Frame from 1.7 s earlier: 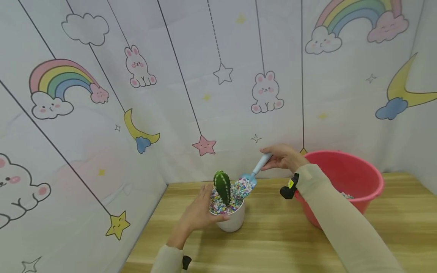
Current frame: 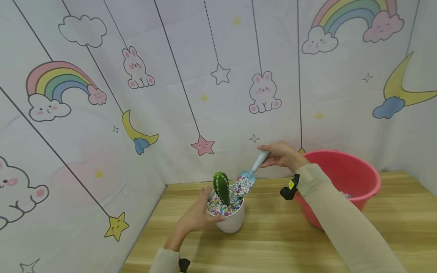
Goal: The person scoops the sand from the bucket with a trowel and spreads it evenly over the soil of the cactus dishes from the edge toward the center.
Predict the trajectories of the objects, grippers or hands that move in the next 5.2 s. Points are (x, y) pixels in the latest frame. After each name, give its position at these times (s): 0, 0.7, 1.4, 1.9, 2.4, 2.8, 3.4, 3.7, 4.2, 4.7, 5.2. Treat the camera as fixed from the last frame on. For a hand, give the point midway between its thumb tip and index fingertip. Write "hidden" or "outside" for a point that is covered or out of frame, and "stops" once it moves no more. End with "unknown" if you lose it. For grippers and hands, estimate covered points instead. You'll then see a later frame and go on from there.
right hand: (255, 149) (258, 148) (257, 150) (256, 151) (253, 152) (253, 152) (257, 151) (260, 150) (260, 150) (245, 155) (248, 148)

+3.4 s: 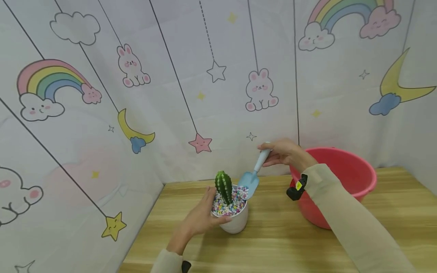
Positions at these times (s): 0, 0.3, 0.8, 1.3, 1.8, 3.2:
light blue trowel: (255, 173) (257, 172) (257, 173) (246, 175) (249, 170) (320, 149)
right hand: (254, 149) (257, 148) (257, 148) (242, 153) (244, 146) (313, 124)

